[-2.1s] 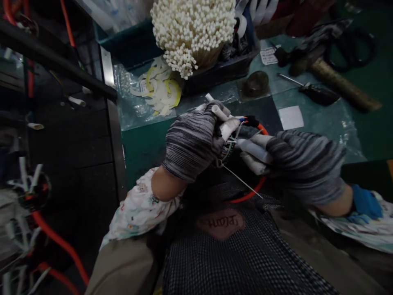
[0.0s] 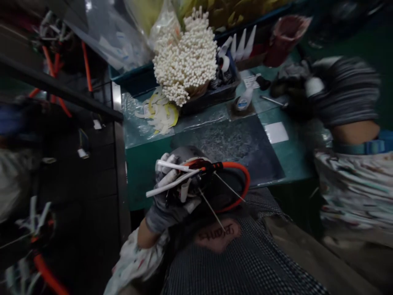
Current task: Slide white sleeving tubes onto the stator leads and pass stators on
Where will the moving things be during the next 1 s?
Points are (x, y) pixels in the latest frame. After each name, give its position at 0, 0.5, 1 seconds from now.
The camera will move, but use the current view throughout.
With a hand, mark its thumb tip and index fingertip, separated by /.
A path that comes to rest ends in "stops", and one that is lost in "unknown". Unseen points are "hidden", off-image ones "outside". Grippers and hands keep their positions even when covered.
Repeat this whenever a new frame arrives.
left hand: (200, 199)/(179, 170) (195, 193)/(179, 173) (198, 196)/(183, 185)

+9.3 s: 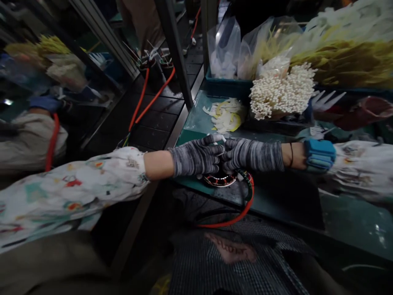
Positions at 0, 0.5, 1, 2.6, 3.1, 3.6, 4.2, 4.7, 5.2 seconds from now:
stator with orange cable and white sleeves: (220, 172) (220, 169) (223, 172) (219, 165) (219, 165) (219, 166) (218, 166) (229, 176) (233, 181)
left hand: (212, 171)/(218, 173) (209, 180)/(215, 175) (252, 166)/(254, 167) (210, 116)/(206, 112) (197, 106)/(199, 102) (226, 188)/(230, 174) (193, 165)/(198, 162) (219, 203)/(230, 162) (223, 194)/(230, 163)
right hand: (217, 157)/(215, 152) (233, 167)/(227, 172) unknown

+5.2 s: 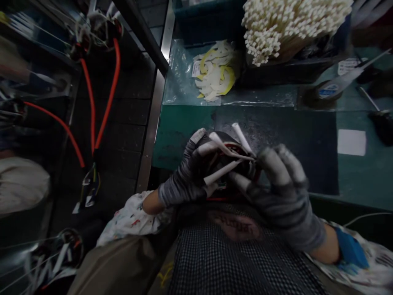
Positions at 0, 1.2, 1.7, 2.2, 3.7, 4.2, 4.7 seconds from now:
stator with orange cable and white sleeves: (226, 164) (230, 165) (238, 162) (223, 143) stops
left hand: (217, 179)/(218, 143) (236, 185)/(219, 148) (238, 179)/(237, 143) (228, 162)/(216, 113) (233, 161)/(228, 156) stops
right hand: (239, 182)/(230, 170) (242, 174)/(239, 144) (244, 176)/(235, 161) (234, 149)/(225, 146) unknown

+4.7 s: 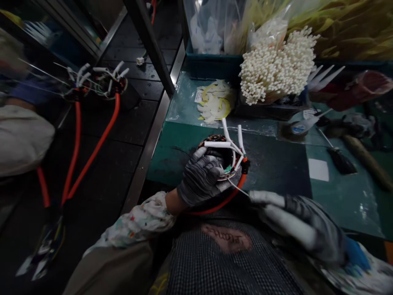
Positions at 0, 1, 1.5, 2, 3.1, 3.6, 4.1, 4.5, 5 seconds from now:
white zip tie: hidden (231, 175) (230, 177) hidden (243, 144) (245, 143) stops
white zip tie: hidden hidden hidden hidden hidden (242, 186) (223, 188) (221, 187) (220, 180)
left hand: (232, 178)/(224, 172) (231, 179)/(224, 174) (230, 179)/(230, 173) (218, 176)/(220, 172) (225, 175)/(213, 172) (226, 179)/(215, 173) (219, 179)/(216, 173) stops

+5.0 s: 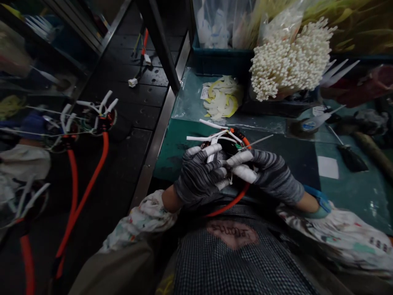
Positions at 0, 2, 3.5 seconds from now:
stator with orange cable and white sleeves: (224, 157) (237, 172) (265, 168)
small glue bottle with nozzle: (313, 123) (248, 199) (296, 180)
white zip tie: (260, 141) (275, 189) hidden
white zip tie: (232, 178) (241, 214) (274, 208)
left hand: (230, 177)/(227, 171) (226, 170)/(230, 146) (284, 150)/(278, 149)
right hand: (232, 168)/(228, 166) (241, 203)/(240, 187) (280, 179)/(285, 177)

